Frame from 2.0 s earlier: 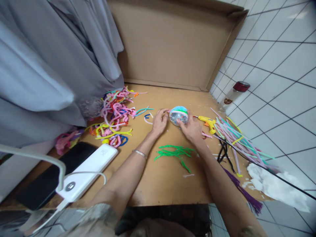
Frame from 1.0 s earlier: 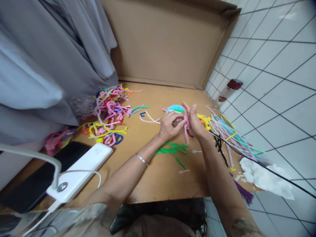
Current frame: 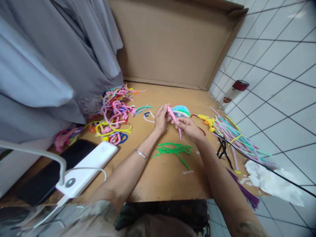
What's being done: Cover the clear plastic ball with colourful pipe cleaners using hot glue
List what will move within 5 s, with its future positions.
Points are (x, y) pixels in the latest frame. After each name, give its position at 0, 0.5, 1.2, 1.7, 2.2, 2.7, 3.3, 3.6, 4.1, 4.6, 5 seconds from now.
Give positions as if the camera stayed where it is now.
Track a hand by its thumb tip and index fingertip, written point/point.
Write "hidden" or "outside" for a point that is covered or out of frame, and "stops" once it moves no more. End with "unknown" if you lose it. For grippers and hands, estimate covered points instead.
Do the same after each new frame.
pink pipe cleaner: (173, 117) (167, 115) (168, 123) (174, 123) (174, 120) (176, 120) (177, 121) (177, 121) (178, 121) (148, 125) (143, 123)
left hand: (168, 104)/(170, 108) (158, 102)/(159, 108) (153, 109)/(155, 108) (173, 119)/(173, 123) (170, 117)/(171, 122) (172, 118)/(173, 122) (174, 119)/(175, 122) (175, 120)/(176, 122) (174, 119)/(176, 121) (167, 114)/(168, 117) (162, 116)/(164, 114)
right hand: (173, 123)/(173, 125) (172, 125)/(173, 126) (176, 123)/(174, 129) (176, 120)/(175, 124) (177, 120)/(176, 121) (179, 120)/(178, 123) (181, 118)/(178, 119) (180, 120)/(176, 122) (183, 120)/(178, 117) (185, 107)/(193, 100) (175, 117)/(183, 106)

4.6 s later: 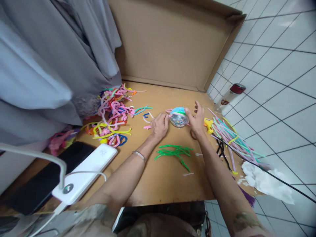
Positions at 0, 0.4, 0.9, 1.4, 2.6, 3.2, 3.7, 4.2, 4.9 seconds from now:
clear plastic ball with blue and green covering: (179, 117) (179, 118) (179, 120) (175, 120) (186, 105) stops
pink pipe cleaner: (168, 111) (168, 111) (171, 109) (180, 86) (193, 92) (188, 123) (181, 112) (179, 114) (168, 112)
left hand: (167, 116)/(168, 119) (162, 117)/(164, 116) (168, 112)/(169, 114) (168, 99)/(168, 98) (169, 89)/(168, 95) (181, 116)/(175, 121) (183, 110)/(180, 113) (182, 108)/(181, 113) (157, 96)/(155, 100)
right hand: (185, 110)/(193, 102) (175, 119)/(183, 108) (175, 123)/(182, 110) (172, 125)/(180, 113) (187, 106)/(182, 108) (195, 103)/(194, 100) (179, 117)/(177, 117) (178, 121)/(176, 122) (173, 118)/(170, 123)

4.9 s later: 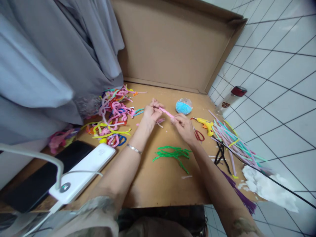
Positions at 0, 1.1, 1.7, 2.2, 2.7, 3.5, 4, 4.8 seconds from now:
pink pipe cleaner: (167, 113) (164, 117) (165, 117) (175, 115) (179, 115) (179, 117) (179, 117) (177, 121)
left hand: (157, 97)/(155, 100) (147, 101)/(151, 103) (153, 95)/(157, 96) (172, 114)/(171, 118) (176, 116)/(177, 119) (173, 118)/(175, 119) (174, 118)/(176, 121) (168, 121)/(169, 122)
right hand: (172, 119)/(170, 125) (169, 123)/(166, 124) (176, 124)/(173, 123) (180, 119)/(181, 118) (183, 120)/(182, 118) (188, 120)/(186, 118) (186, 120)/(185, 119) (179, 103)/(190, 100)

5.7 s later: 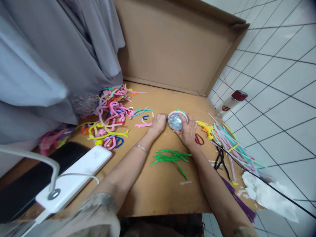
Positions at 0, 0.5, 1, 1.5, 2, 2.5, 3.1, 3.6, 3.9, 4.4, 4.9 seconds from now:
left hand: (165, 119)/(167, 120) (164, 121)/(167, 122) (165, 121)/(168, 121) (165, 119)/(167, 120) (176, 120)/(172, 109) (175, 119)/(172, 109) (178, 128)/(174, 111) stops

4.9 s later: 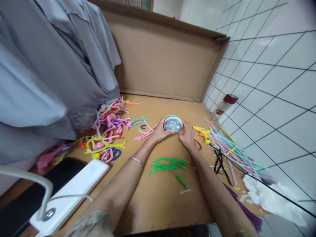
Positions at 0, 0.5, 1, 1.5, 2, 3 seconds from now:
left hand: (175, 132)/(169, 116) (175, 133)/(169, 116) (175, 133)/(169, 116) (175, 133)/(168, 115) (175, 133)/(169, 115) (150, 129)/(150, 128)
right hand: (181, 131)/(181, 122) (180, 131)/(181, 120) (178, 132)/(180, 120) (178, 132)/(181, 119) (179, 132)/(182, 119) (181, 128)/(179, 131)

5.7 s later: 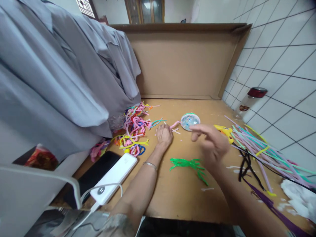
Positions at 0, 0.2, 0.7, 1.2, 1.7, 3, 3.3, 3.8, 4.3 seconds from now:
pink pipe cleaner: (174, 125) (169, 118) (178, 127) (182, 130) (185, 130) (183, 129) (183, 128) (180, 132) (179, 129)
left hand: (170, 128)/(170, 130) (167, 121)/(168, 122) (177, 122)/(174, 125) (177, 122)/(176, 125) (184, 127)/(185, 127) (175, 122)/(173, 124) (173, 121)/(172, 123) (168, 121)/(168, 126) (164, 121)/(168, 125)

